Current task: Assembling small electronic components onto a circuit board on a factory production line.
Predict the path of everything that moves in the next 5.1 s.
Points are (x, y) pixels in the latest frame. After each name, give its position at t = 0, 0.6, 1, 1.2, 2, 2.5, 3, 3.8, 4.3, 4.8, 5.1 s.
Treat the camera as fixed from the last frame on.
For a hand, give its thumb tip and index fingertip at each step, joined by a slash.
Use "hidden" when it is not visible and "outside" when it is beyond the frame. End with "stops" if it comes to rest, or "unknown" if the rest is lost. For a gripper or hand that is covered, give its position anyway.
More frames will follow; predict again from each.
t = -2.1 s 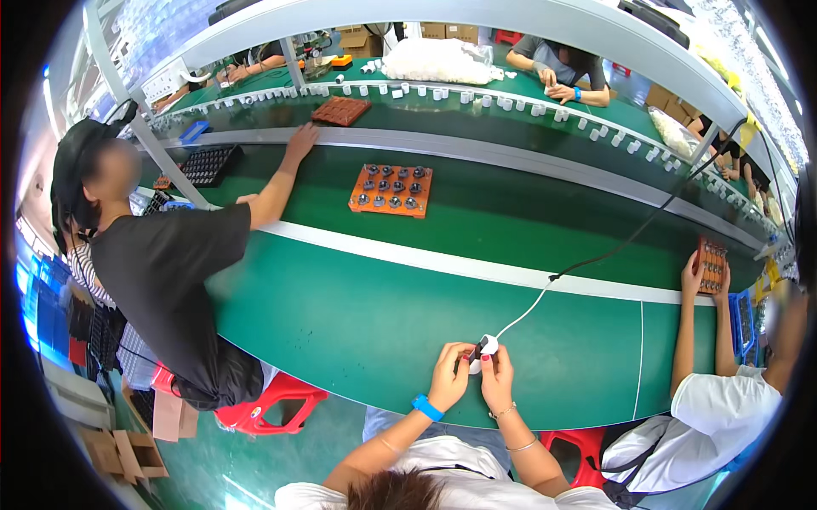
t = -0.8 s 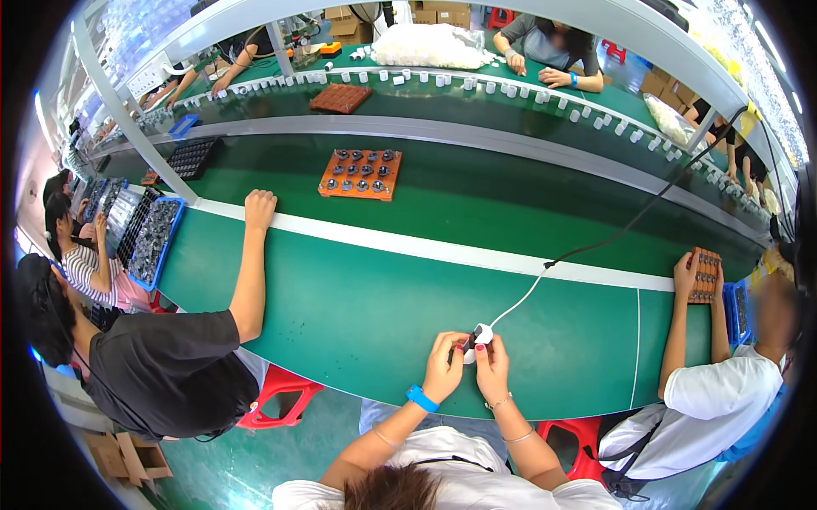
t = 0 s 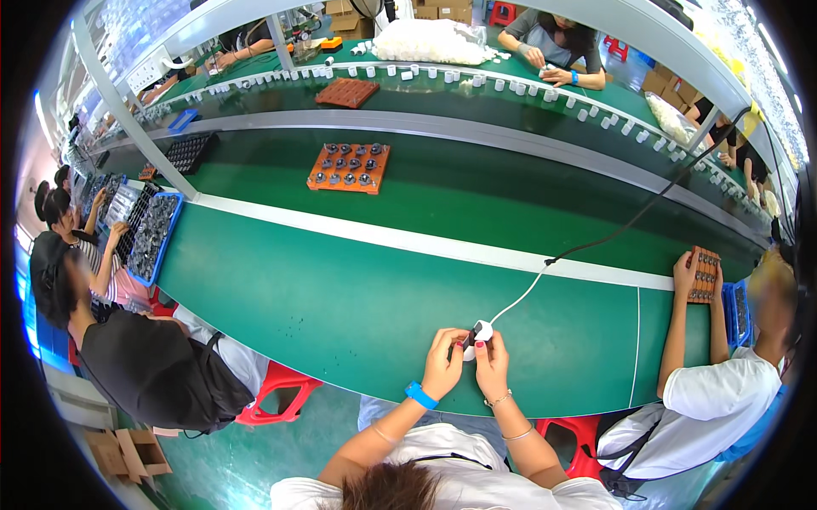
white corded tester with black tape: (477, 337) (466, 346) (473, 346) (471, 350) (496, 340) (496, 336) (496, 333) (487, 334) (477, 337) (468, 337) (465, 335)
left hand: (459, 343)/(466, 334) (449, 353)/(458, 343) (455, 354)/(463, 343) (454, 355)/(461, 346) (478, 348)/(485, 335) (479, 344)/(487, 333) (477, 340)/(486, 329) (468, 344)/(476, 331) (458, 346)/(467, 333) (449, 345)/(457, 333) (446, 345)/(454, 334)
right hand: (477, 342)/(476, 333) (466, 351)/(469, 339) (473, 352)/(475, 339) (471, 355)/(472, 343) (499, 343)/(496, 337) (502, 337)/(497, 335) (501, 335)/(496, 330) (491, 337)/(488, 333) (480, 340)/(478, 336) (473, 340)/(471, 336) (469, 339)/(468, 336)

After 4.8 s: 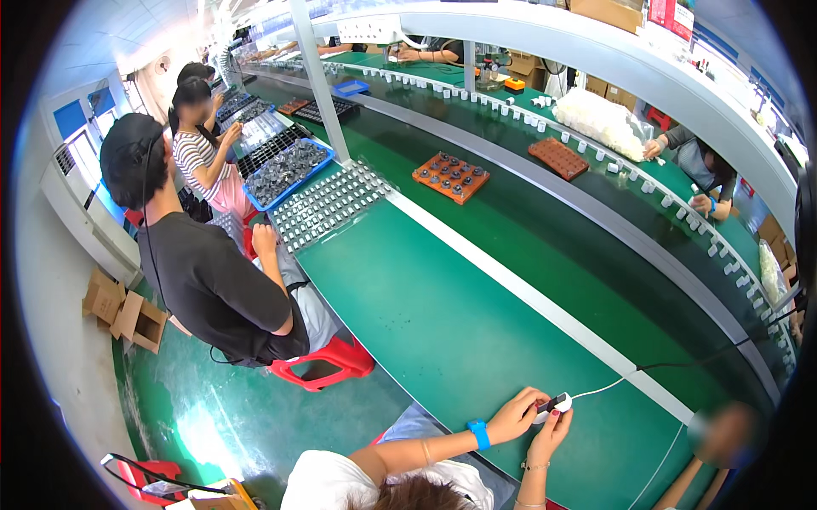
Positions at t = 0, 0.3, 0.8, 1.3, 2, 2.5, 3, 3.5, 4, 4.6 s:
white corded tester with black tape: (553, 405) (551, 404) (546, 401) (542, 401) (542, 397) (517, 388) (547, 425) (589, 495) (589, 449) (564, 425)
orange twelve-slot fixture tray: (731, 434) (731, 434) (731, 434) (731, 434) (731, 434) (731, 434) (731, 434) (606, 450) (553, 406) (529, 390)
small round circuit module: hidden hidden hidden hidden hidden hidden (647, 417) (647, 417) (647, 417) (497, 390)
left hand: (535, 406)/(547, 399) (532, 405)/(544, 399) (527, 402)/(538, 395) (523, 402)/(535, 395) (522, 398)/(533, 392) (499, 385)/(510, 380) (525, 388)/(534, 381) (612, 403)/(624, 404) (493, 410)/(505, 404) (482, 408)/(487, 400)
right hand: (556, 410)/(554, 406) (554, 408)/(551, 405) (548, 405)/(546, 404) (545, 405)/(541, 404) (543, 402)/(540, 399) (515, 392)/(521, 383) (541, 425)/(555, 414) (583, 496)/(596, 492) (587, 451)/(599, 441) (546, 427)/(565, 416)

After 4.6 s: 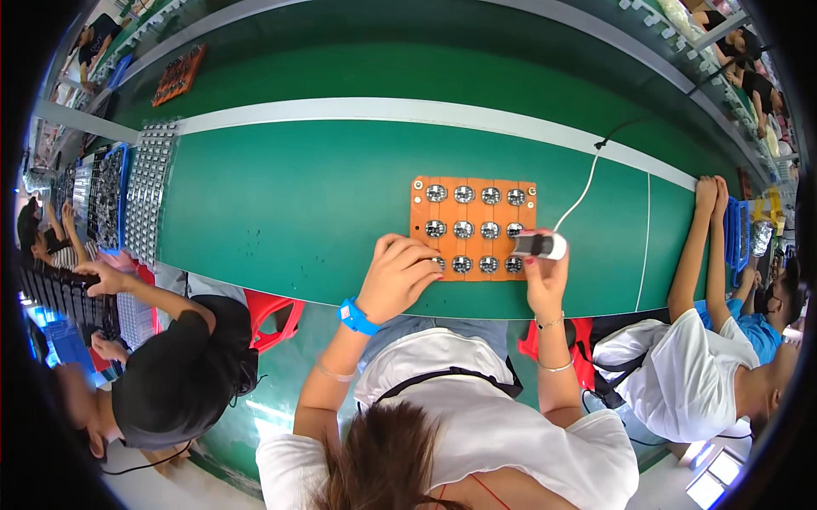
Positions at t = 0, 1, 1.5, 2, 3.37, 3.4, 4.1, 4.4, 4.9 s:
white corded tester with black tape: (541, 246) (526, 268) (504, 273) (544, 266) (550, 271) (550, 273) (555, 238) (547, 236) (560, 238)
left hand: (438, 279)/(437, 268) (457, 281)/(461, 257) (476, 280)/(473, 262) (468, 280)/(470, 258) (524, 278)/(530, 260) (526, 279)/(532, 261) (516, 240)/(521, 225) (526, 244)/(528, 225) (485, 240)/(488, 223)
right hand: (523, 258)/(536, 234) (508, 278)/(520, 253) (498, 282)/(499, 257) (524, 278)/(536, 252) (539, 280)/(549, 256) (537, 280)/(547, 256) (545, 246)/(553, 225) (535, 246)/(542, 222) (545, 248)/(556, 222)

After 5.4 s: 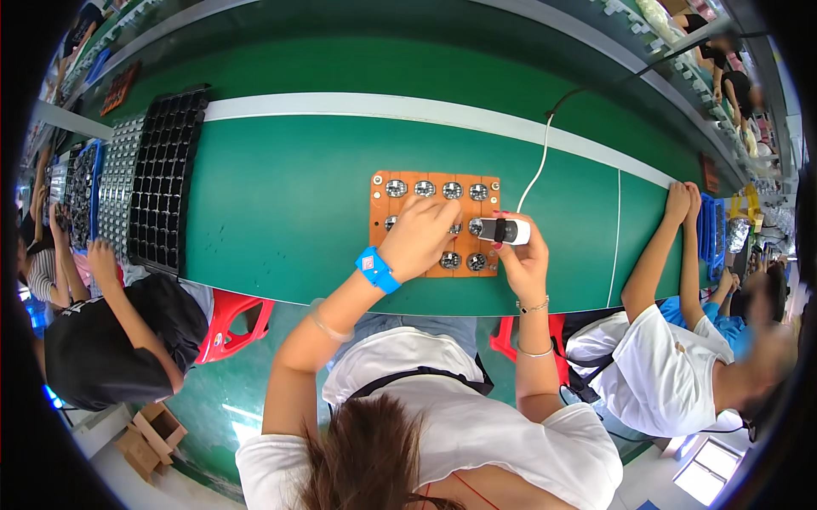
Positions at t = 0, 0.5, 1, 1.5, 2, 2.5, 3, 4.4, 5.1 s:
white corded tester with black tape: (504, 231) (466, 226) (499, 231) (500, 234) (490, 241) (486, 240) (460, 245) (431, 245) (468, 219)
small round circuit module: (453, 227) (433, 225) hidden hidden hidden (435, 231) stops
small round circuit module: hidden hidden hidden hidden (457, 234) (416, 228) (427, 240) hidden (400, 230)
small round circuit module: (392, 223) (392, 223) (392, 223) (392, 223) (392, 223) hidden hidden (393, 245) (371, 231)
small round circuit module: (396, 187) (396, 187) (396, 187) (396, 187) (396, 187) (396, 187) (396, 187) (396, 187) (376, 196)
left hand: (451, 236)/(453, 220) (422, 233)/(425, 229) (429, 236)/(439, 232) (440, 233)/(441, 226) (454, 246)/(458, 224) (410, 240)/(409, 229) (425, 253)/(422, 233) (396, 255)/(393, 241) (378, 209)/(375, 195)
right hand: (493, 241)/(501, 216) (463, 243)/(470, 215) (480, 238)/(499, 220) (482, 237)/(498, 222) (476, 250)/(491, 223) (472, 249)/(484, 222) (451, 254)/(458, 225) (428, 257)/(430, 228) (454, 233)/(464, 203)

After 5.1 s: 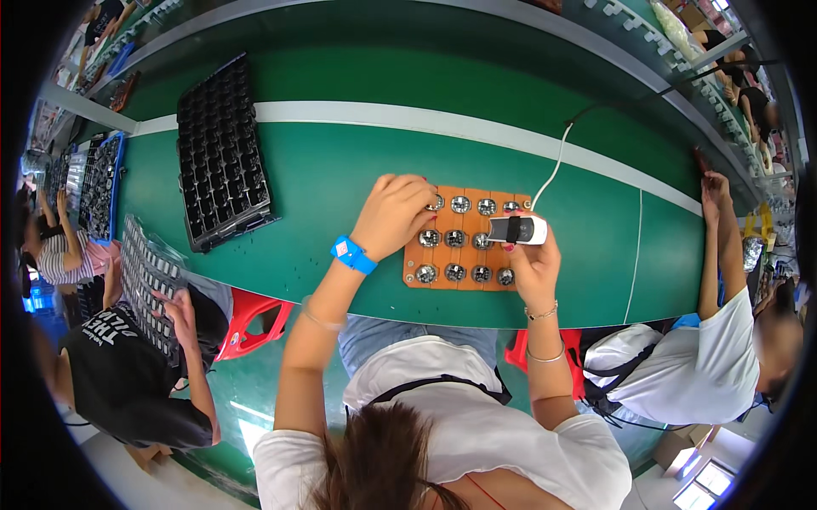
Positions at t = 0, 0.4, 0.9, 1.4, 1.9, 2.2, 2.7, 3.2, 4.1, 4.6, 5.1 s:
white corded tester with black tape: (518, 229) (501, 213) (499, 210) (498, 210) (502, 218) (529, 211) (516, 207) (521, 198) (514, 216) (531, 204) (531, 203)
small round circuit module: (434, 203) (438, 203) (437, 202) (462, 210) (467, 219) hidden hidden hidden hidden hidden (429, 198)
small round circuit module: (460, 204) (460, 204) (460, 204) (460, 204) (460, 204) (460, 204) (465, 206) (465, 203) (483, 212) hidden hidden
left hand: (431, 216)/(429, 201) (431, 207)/(432, 203) (428, 209)/(429, 202) (455, 216)/(454, 200) (469, 234)/(473, 204) (449, 212)/(453, 188) (454, 211)/(462, 201) (454, 206)/(456, 203) (486, 228)/(492, 199) (481, 216)/(485, 207) (479, 212)/(482, 208)
right hand: (504, 242)/(515, 214) (492, 228)/(498, 202) (492, 224)/(497, 201) (491, 224)/(499, 197) (487, 235)/(494, 204) (514, 225)/(526, 199) (506, 221)/(516, 196) (510, 211)/(520, 189) (499, 229)/(508, 200) (521, 215)/(533, 192) (519, 215)/(532, 191)

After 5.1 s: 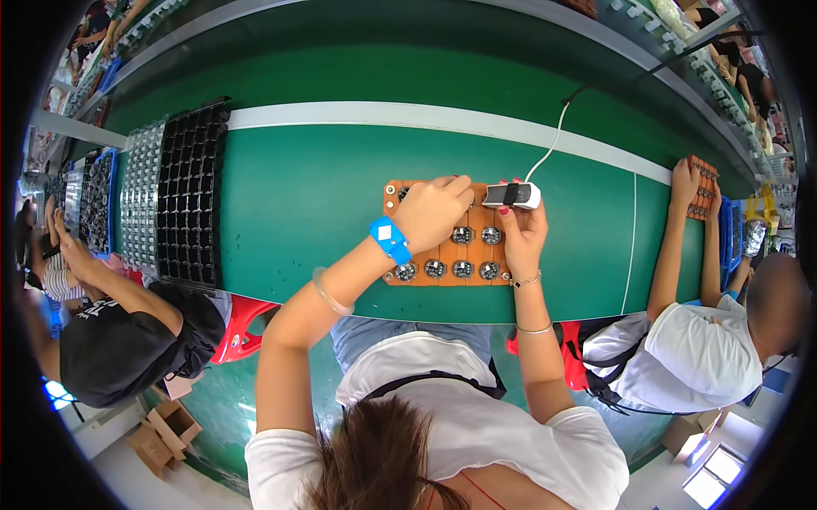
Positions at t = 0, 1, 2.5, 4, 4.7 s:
white corded tester with black tape: (512, 195) (537, 200) (552, 242) (544, 260) (491, 151)
orange twelve-slot fixture tray: (447, 233) (447, 233) (447, 233) (454, 64) (427, 55)
left hand: (458, 206)/(460, 202) (478, 208)/(490, 186) (465, 247)/(459, 196) (461, 106)/(455, 42) (460, 152)/(459, 132)
right hand: (500, 207)/(512, 183) (528, 211)/(540, 181) (543, 254)/(556, 236) (537, 269)/(552, 252) (485, 160)/(496, 140)

